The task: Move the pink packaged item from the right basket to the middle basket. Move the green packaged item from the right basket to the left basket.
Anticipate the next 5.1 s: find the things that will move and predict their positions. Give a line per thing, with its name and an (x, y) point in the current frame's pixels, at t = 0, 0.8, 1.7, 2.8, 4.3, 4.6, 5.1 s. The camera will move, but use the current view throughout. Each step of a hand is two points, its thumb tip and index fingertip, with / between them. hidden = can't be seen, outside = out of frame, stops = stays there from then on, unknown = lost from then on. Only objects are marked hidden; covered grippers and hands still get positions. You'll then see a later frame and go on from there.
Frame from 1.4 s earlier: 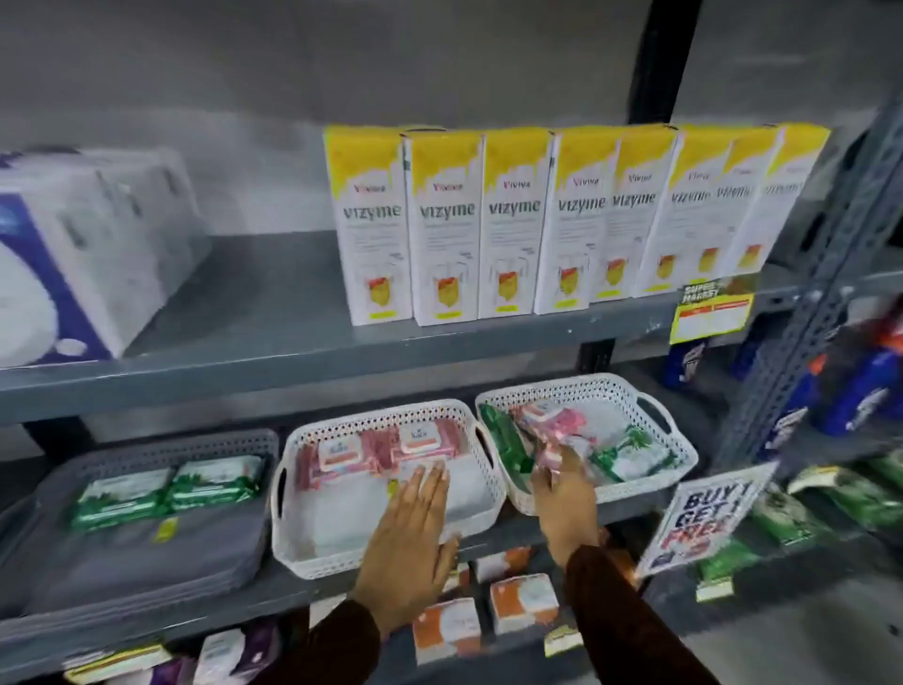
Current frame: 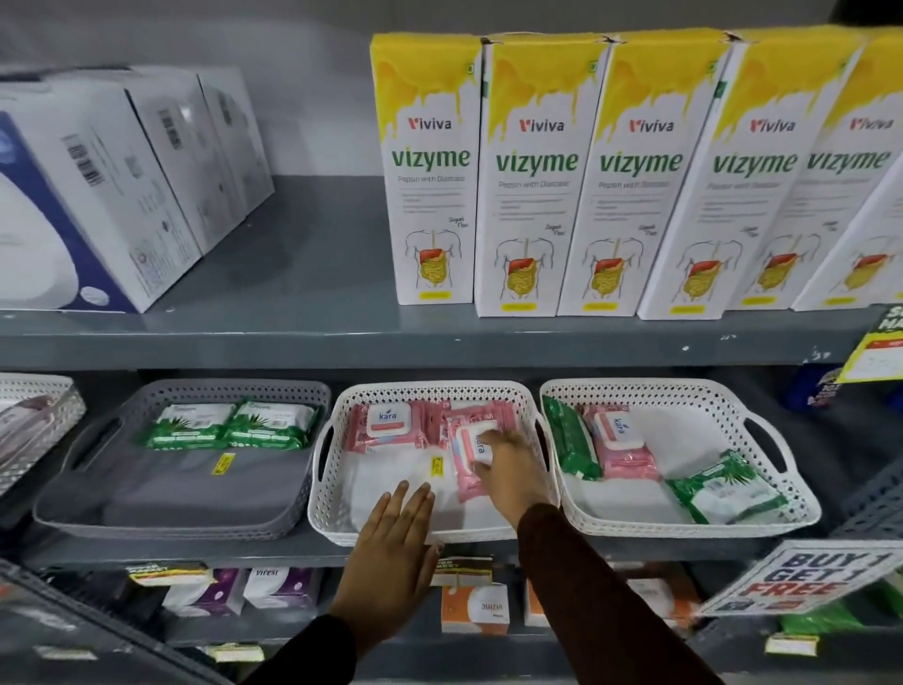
pink Kara wipes pack: (619, 441) (638, 426) (385, 448) (396, 461) stops
green and white wipes pack: (570, 438) (570, 438) (570, 438) (596, 408) (259, 453) stops
green and white wipes pack: (725, 491) (725, 491) (725, 491) (725, 491) (725, 491) (717, 487) (619, 431)
left hand: (438, 545)/(432, 496) (541, 544)/(524, 497) (391, 546)/(384, 515) (455, 548)/(441, 504) (442, 546)/(429, 498) (492, 536)/(468, 489) (430, 548)/(412, 499)
right hand: (473, 463)/(479, 438) (617, 444)/(655, 422) (401, 451)/(405, 436) (605, 425)/(609, 421) (634, 459)/(646, 450) (690, 478)/(704, 478) (605, 455)/(640, 423)

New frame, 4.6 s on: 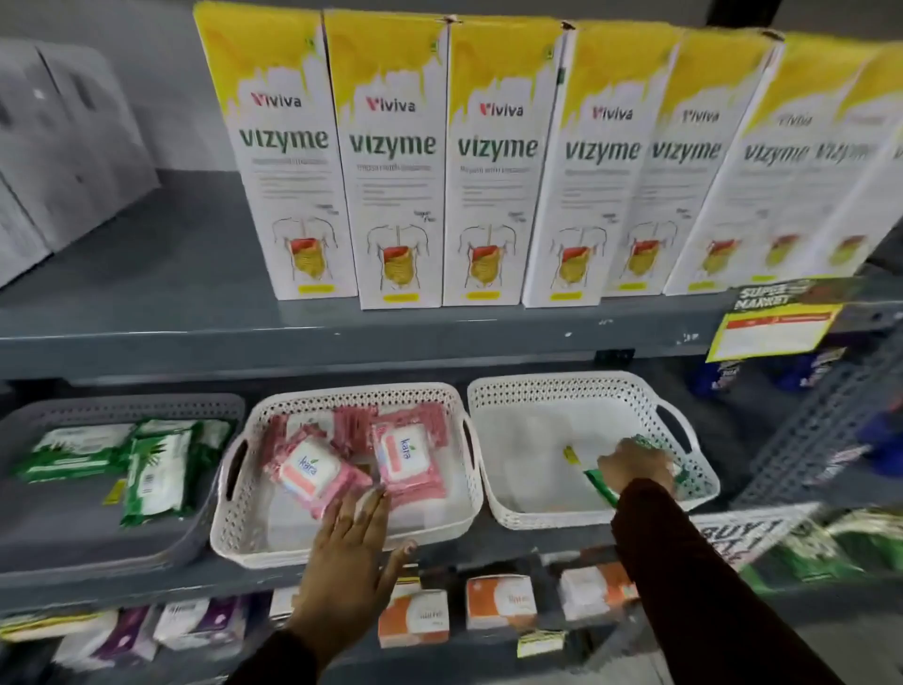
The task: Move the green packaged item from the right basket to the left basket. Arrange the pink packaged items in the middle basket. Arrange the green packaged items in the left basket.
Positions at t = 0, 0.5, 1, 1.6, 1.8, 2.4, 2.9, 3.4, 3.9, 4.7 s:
pink Kara wipes pack: (313, 472) (313, 472) (313, 472) (313, 472) (313, 472) (318, 497) (324, 479) (287, 482) (280, 483) (280, 483)
green and white wipes pack: (632, 472) (540, 424) (185, 473) (63, 479) (68, 482) (68, 482) (68, 482) (68, 482) (77, 501) (47, 495)
left hand: (409, 541)/(388, 495) (343, 561)/(328, 512) (32, 577)/(49, 546) outside/(11, 573) (61, 561)/(94, 554) (300, 518)/(320, 458) (302, 488)/(321, 466) (118, 499)/(145, 478) outside/(59, 476) (16, 514)/(43, 468)
right hand: (607, 465)/(621, 464) (526, 449)/(557, 415) (143, 516)/(165, 459) (50, 497)/(68, 474) (218, 473)/(216, 457) (384, 494)/(402, 455) (415, 476)/(383, 453) (298, 474)/(285, 455) (118, 500)/(153, 444) (150, 517)/(103, 476)

